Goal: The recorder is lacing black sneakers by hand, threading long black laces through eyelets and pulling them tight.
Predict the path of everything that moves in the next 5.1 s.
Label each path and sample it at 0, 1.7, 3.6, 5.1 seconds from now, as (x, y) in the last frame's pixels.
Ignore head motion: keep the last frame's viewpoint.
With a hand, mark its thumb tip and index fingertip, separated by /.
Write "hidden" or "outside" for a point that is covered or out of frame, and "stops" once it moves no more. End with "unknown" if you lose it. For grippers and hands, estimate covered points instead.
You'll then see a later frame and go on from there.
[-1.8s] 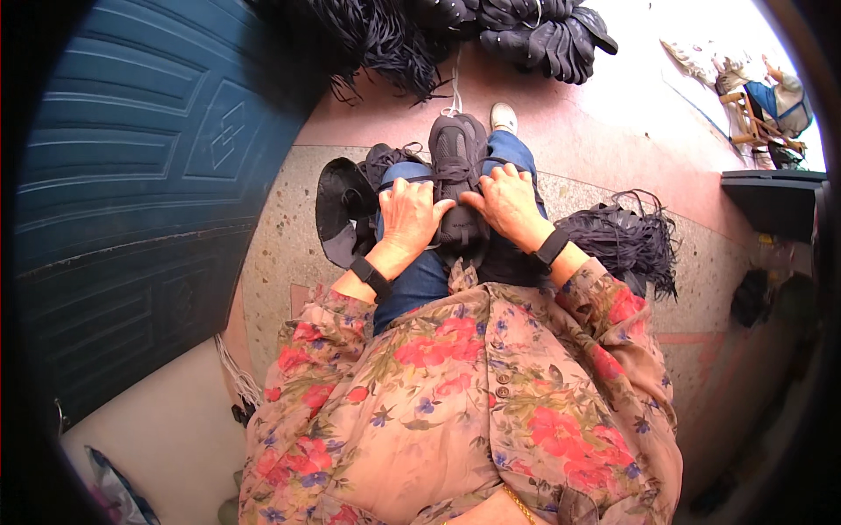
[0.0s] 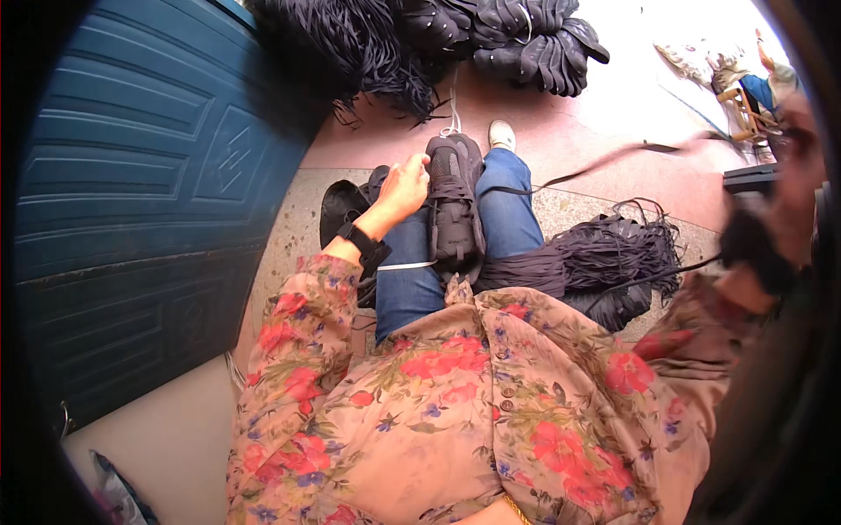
left hand: (422, 180)/(421, 167) (425, 202)/(422, 200) (228, 146)/(223, 164) (424, 212)/(422, 215)
right hand: outside (451, 221)/(449, 215) (796, 152)/(793, 149) (478, 207)/(484, 205)

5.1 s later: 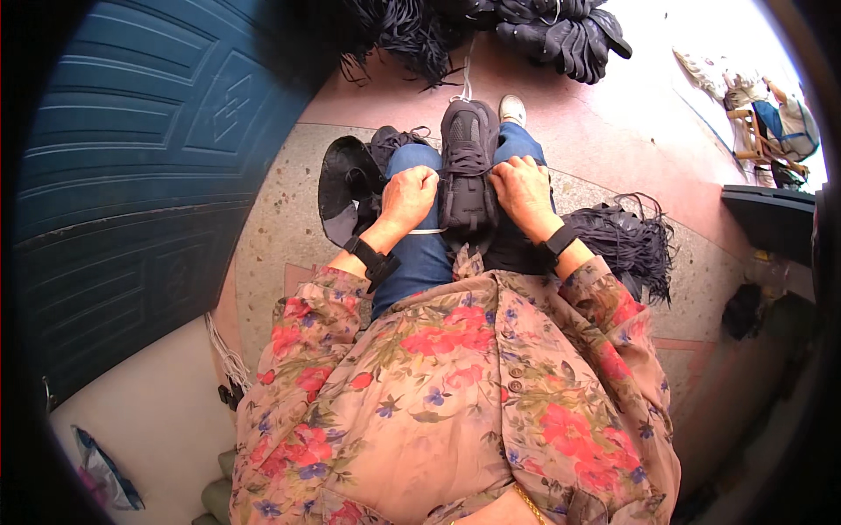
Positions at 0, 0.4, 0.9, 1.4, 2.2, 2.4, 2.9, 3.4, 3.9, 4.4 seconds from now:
long black shoelace: (467, 167) (467, 166) (474, 168) (474, 156) (492, 176) (496, 176) (493, 178) (477, 171) (461, 165) (464, 160)
left hand: (436, 176)/(434, 178) (446, 175)/(436, 171) (464, 178)/(461, 165) (471, 150)/(464, 146) (468, 124)/(464, 113) (480, 129)/(479, 114) (458, 109)/(456, 104) (429, 150)/(434, 141) (434, 166)/(435, 155) (440, 170)/(439, 170)
right hand: (493, 178)/(499, 177) (487, 186)/(498, 182) (492, 185)/(492, 179) (491, 179)/(490, 177) (711, 137)/(689, 119) (748, 153)/(722, 124) (754, 186)/(727, 156) (795, 199)/(795, 215) (464, 185)/(461, 182) (449, 186)/(456, 180)

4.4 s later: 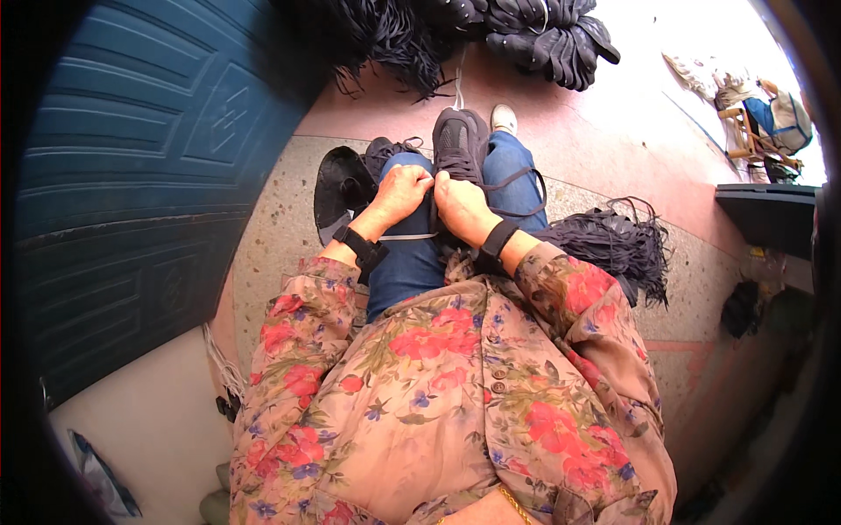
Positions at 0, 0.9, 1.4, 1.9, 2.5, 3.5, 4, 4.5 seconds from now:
long black shoelace: (453, 168) (469, 185) (459, 179) (452, 180) (461, 177) (455, 176) (462, 179) (460, 182)
left hand: (431, 179)/(429, 179) (456, 182)/(456, 179) (211, 64)/(213, 77) (387, 155)/(391, 161) (448, 188)/(445, 187) (447, 175)/(445, 186) (444, 189)/(442, 197) (451, 188)/(450, 195)

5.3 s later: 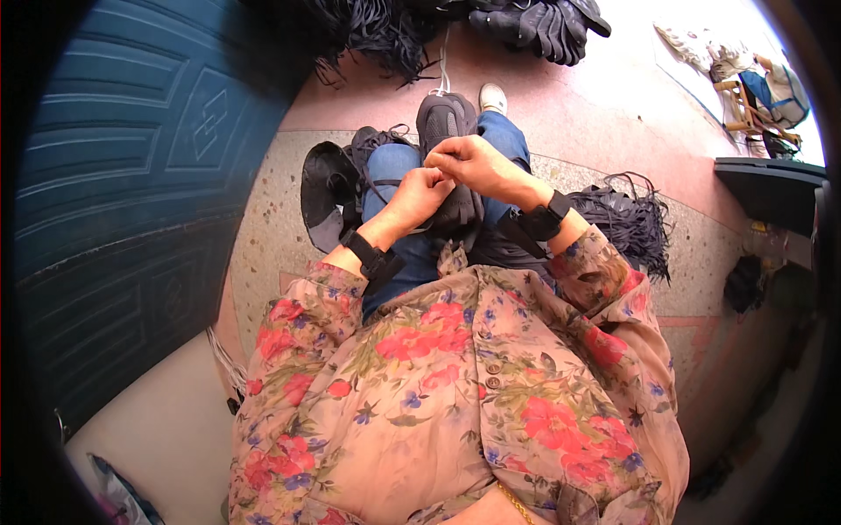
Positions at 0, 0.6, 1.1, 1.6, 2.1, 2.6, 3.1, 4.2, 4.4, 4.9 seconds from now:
left hand: (453, 181)/(451, 189) (452, 171)/(445, 186) (219, 151)/(223, 152) (348, 161)/(355, 159) (418, 165)/(414, 158) (443, 182)/(435, 172) (431, 177)/(424, 175) (328, 115)/(329, 122) (330, 103)/(338, 108) (441, 182)/(435, 169)
right hand: (433, 158)/(432, 165) (468, 185)/(470, 179) (693, 211)/(690, 210) (517, 176)/(510, 180) (478, 188)/(480, 173) (476, 173)/(480, 171) (484, 169)/(500, 175) (523, 156)/(527, 151) (477, 172)/(477, 159) (468, 173)/(481, 177)

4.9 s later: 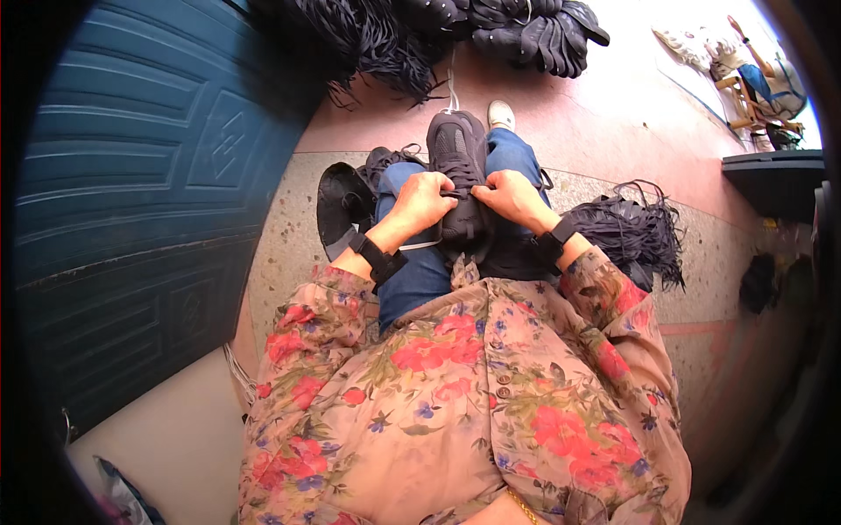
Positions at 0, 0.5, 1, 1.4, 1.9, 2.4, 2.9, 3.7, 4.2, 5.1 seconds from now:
left hand: (453, 199)/(447, 186) (448, 192)/(440, 183) (332, 140)/(332, 138) (177, 169)/(185, 163) (428, 208)/(426, 207) (433, 198)/(430, 199) (446, 210)/(438, 199) (474, 137)/(465, 122) (444, 164)/(454, 153) (438, 193)/(429, 203)
right hand: (478, 189)/(492, 193) (484, 187)/(498, 193) (541, 164)/(542, 167) (499, 203)/(497, 197) (501, 196)/(501, 196) (487, 193)/(488, 191) (487, 203)/(492, 193) (481, 203)/(482, 197) unknown

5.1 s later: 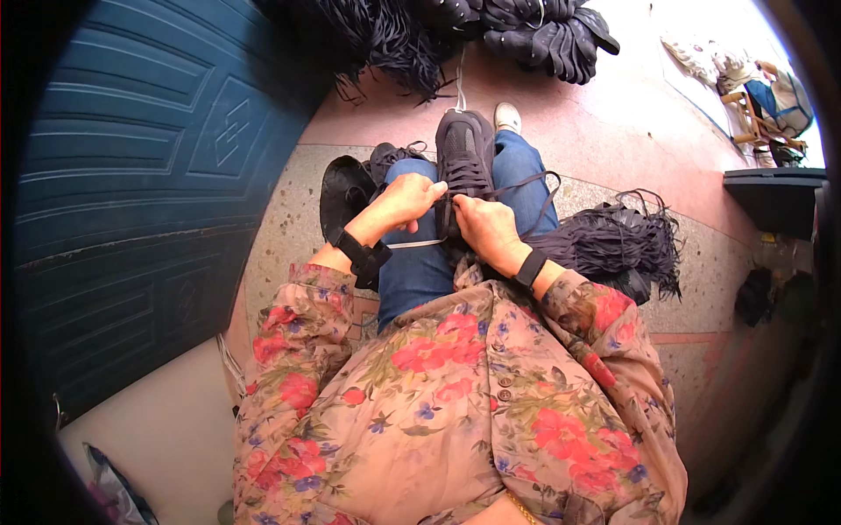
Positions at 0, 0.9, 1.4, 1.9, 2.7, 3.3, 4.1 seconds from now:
long black shoelace: (461, 186) (459, 183) (461, 187) (489, 198) (466, 199) (474, 190) (465, 192)
left hand: (443, 192)/(433, 202) (436, 189)/(437, 197) (426, 186)/(424, 182) (480, 176)/(475, 164) (263, 147)/(267, 151) (444, 207)/(441, 214) (435, 209)/(431, 209)
right hand: (460, 209)/(462, 207) (453, 209)/(456, 205) (625, 142)/(634, 174) unknown

